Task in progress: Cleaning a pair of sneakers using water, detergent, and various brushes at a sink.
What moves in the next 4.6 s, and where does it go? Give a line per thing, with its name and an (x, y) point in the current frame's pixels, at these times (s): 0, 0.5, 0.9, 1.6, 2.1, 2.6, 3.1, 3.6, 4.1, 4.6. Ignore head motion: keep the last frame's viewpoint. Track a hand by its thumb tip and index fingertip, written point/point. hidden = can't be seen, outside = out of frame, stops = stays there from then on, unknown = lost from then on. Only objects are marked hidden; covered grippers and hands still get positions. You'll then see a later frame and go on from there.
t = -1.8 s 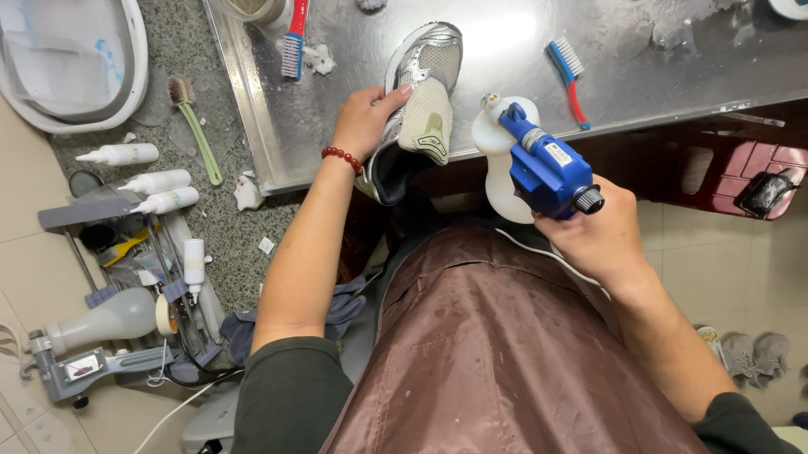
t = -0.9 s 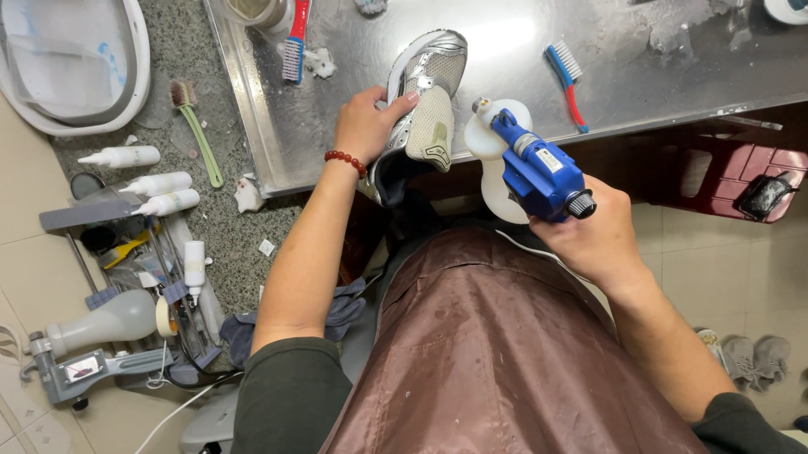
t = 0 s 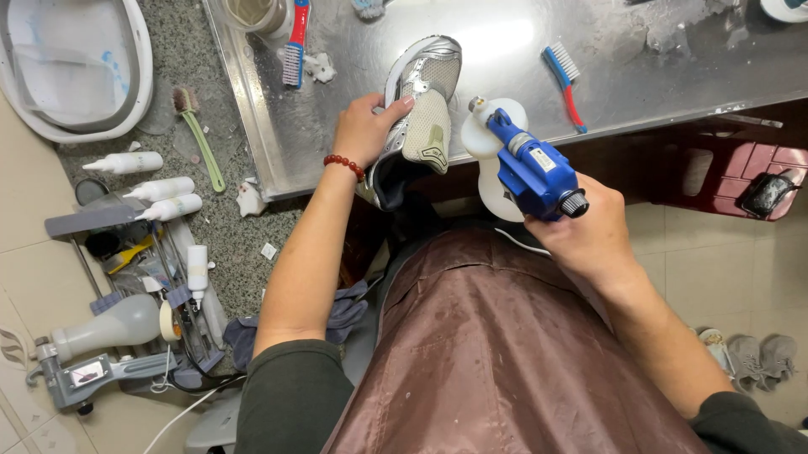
silver and beige mesh sneaker: (414, 120) (415, 122) (415, 122) (406, 116) (405, 117) (401, 112) (353, 80) (321, 120) (289, 116) (332, 104)
blue spray gun with white bottle: (525, 169) (520, 168) (519, 172) (537, 171) (537, 171) (540, 184) (446, 273) (310, 343) (308, 323) (306, 305)
left hand: (409, 101)/(392, 112) (411, 104)/(392, 112) (412, 103)/(394, 114) (385, 89)/(404, 102) (385, 90)/(404, 103) (377, 84)/(400, 94) (321, 60)/(354, 61) (306, 111)/(298, 103) (261, 113)/(270, 106) (313, 99)/(307, 89)
right hand: (530, 212)/(534, 188) (531, 211)/(533, 188) (531, 214)/(534, 193) (533, 210)/(542, 187) (534, 211)/(544, 190) (543, 221)/(548, 200) (490, 276)/(475, 244) (331, 321)/(312, 315) (288, 326)/(260, 309) (324, 307)/(307, 283)

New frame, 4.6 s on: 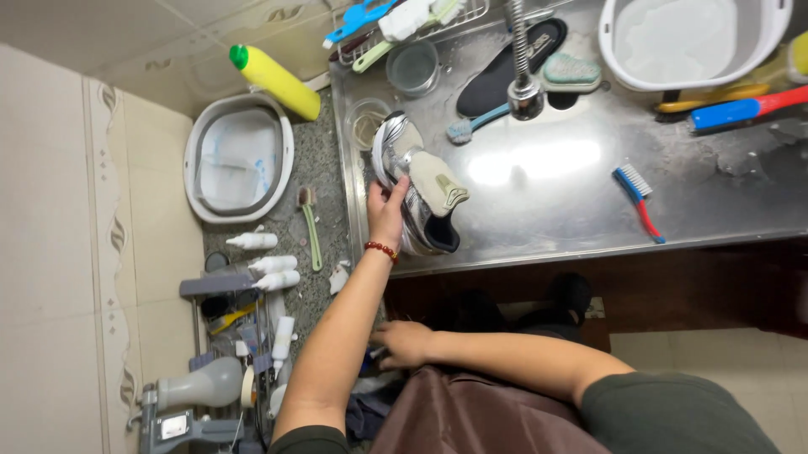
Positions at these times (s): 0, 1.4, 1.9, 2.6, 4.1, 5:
silver and beige mesh sneaker: (418, 183) (492, 186) (472, 181) (474, 179) (516, 155) (492, 205)
blue spray gun with white bottle: (370, 359) (295, 375) stops
left hand: (405, 177)/(399, 173) (486, 190)/(471, 170) (477, 196)/(453, 175) (475, 200)/(456, 172) (489, 135)/(495, 136) (476, 186)/(512, 211)
right hand: (384, 367)/(371, 342) (533, 208)/(539, 176) (526, 170)/(518, 151) (542, 183)/(536, 167) (532, 147)/(526, 111) (494, 133)/(488, 119)

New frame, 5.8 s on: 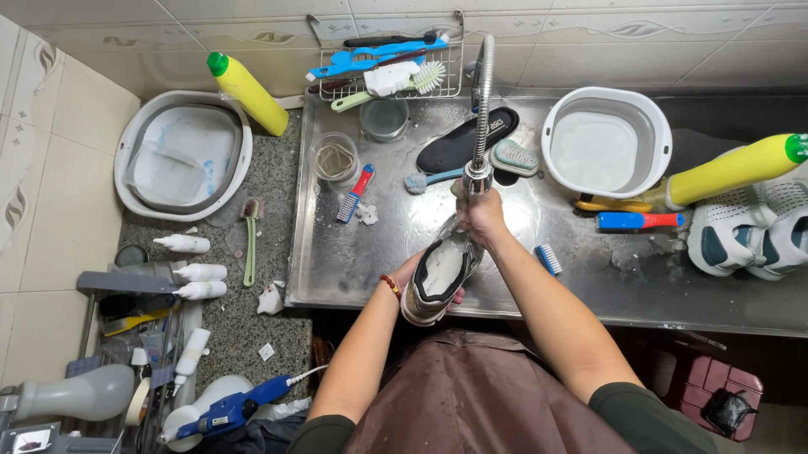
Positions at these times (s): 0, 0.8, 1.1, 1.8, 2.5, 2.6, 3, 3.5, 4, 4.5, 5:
silver and beige mesh sneaker: (444, 265) (444, 236) (439, 242) (485, 223) (512, 221) (510, 221) (517, 222) (496, 188) (484, 192) (470, 197) (478, 194)
left hand: (436, 243)/(463, 275) (401, 238)/(407, 224) (398, 239)/(402, 231) (429, 220)/(439, 210) (450, 222)/(456, 207) (450, 215)/(456, 210) (481, 233)/(478, 217) (466, 218)/(460, 207) (474, 229)/(464, 193) (468, 227)/(447, 199) (475, 244)/(451, 198)
right hand: (462, 183)/(455, 185) (486, 181)/(485, 179) (493, 186)/(471, 188) (533, 194)/(526, 193) (560, 201)/(555, 206) (555, 194)/(555, 194) (561, 184)/(560, 189) (483, 240)/(498, 221) (473, 223)/(471, 241) (468, 215)/(461, 226) (493, 223)/(495, 222)

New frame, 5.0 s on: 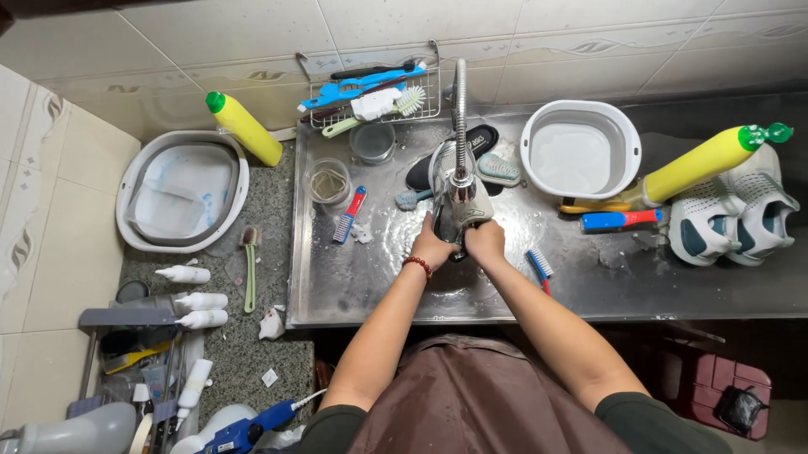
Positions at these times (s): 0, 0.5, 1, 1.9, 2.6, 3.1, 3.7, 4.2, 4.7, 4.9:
silver and beige mesh sneaker: (454, 202) (467, 200) (475, 220) (478, 230) (451, 227) (446, 230) (462, 255) (460, 256) (484, 248) (494, 252)
left hand: (455, 249)/(429, 208) (452, 240)/(445, 237) (452, 228)/(451, 230) (460, 213)/(455, 216) (440, 230)/(429, 227) (450, 233)/(432, 237) (426, 225)/(425, 224) (430, 213)/(450, 211) (430, 205)/(449, 198) (457, 208)/(450, 204)
right hand: (472, 228)/(474, 227) (468, 233)/(486, 225) (485, 236)/(502, 209) (491, 248)/(499, 225) (472, 224)/(465, 202) (463, 215)/(460, 215) (471, 225)/(467, 226) (467, 238)/(474, 229) (515, 263)/(502, 246) (527, 264)/(514, 248)

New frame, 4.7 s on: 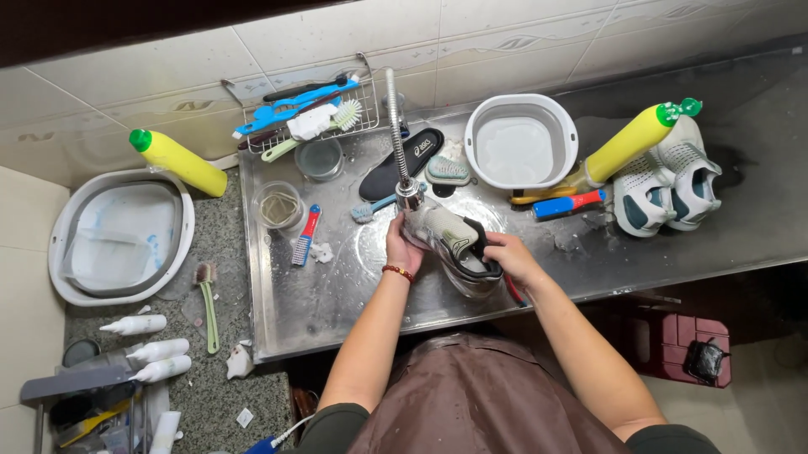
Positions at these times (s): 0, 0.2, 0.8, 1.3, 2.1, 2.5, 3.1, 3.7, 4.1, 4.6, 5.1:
silver and beige mesh sneaker: (453, 246) (463, 249) (462, 236) (433, 232) (419, 230) (401, 221) (425, 226) (451, 209) (457, 219) (408, 252) (390, 273)
left hand: (393, 212)/(411, 202) (421, 211)/(414, 208) (409, 205)/(408, 213) (382, 211)/(376, 206) (370, 215)/(363, 212) (413, 243)/(405, 229) (424, 244)/(405, 221) (425, 221)/(436, 222) (425, 217)/(443, 222) (381, 246)/(400, 266) (363, 273)/(384, 293)
right hand: (485, 256)/(470, 242) (497, 255)/(482, 241) (515, 214)/(492, 216) (496, 214)/(465, 221) (463, 211)/(441, 221) (434, 234)/(418, 241) (423, 274)/(424, 275) (452, 245)/(451, 267) (479, 241)/(497, 214) (454, 210)/(449, 223) (433, 211)/(433, 195)

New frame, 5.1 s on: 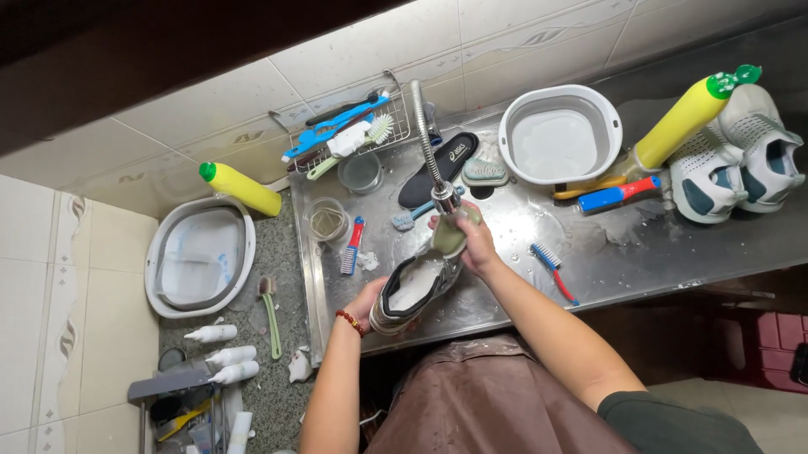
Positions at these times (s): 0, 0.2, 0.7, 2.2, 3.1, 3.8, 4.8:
silver and beige mesh sneaker: (420, 277) (427, 280) (444, 265) (430, 269) (496, 230) (519, 220) (482, 227)
left hand: (395, 278)/(417, 297) (405, 279)/(419, 285) (410, 264)/(430, 271) (386, 269)/(408, 272) (458, 243)/(460, 231) (473, 232)/(480, 209) (466, 279)/(442, 225)
right hand: (459, 215)/(458, 200) (464, 204)/(454, 212) (482, 186)/(474, 198) (470, 187)/(467, 207) (553, 164)/(521, 162) (532, 250)/(517, 217) (533, 209)/(501, 180)

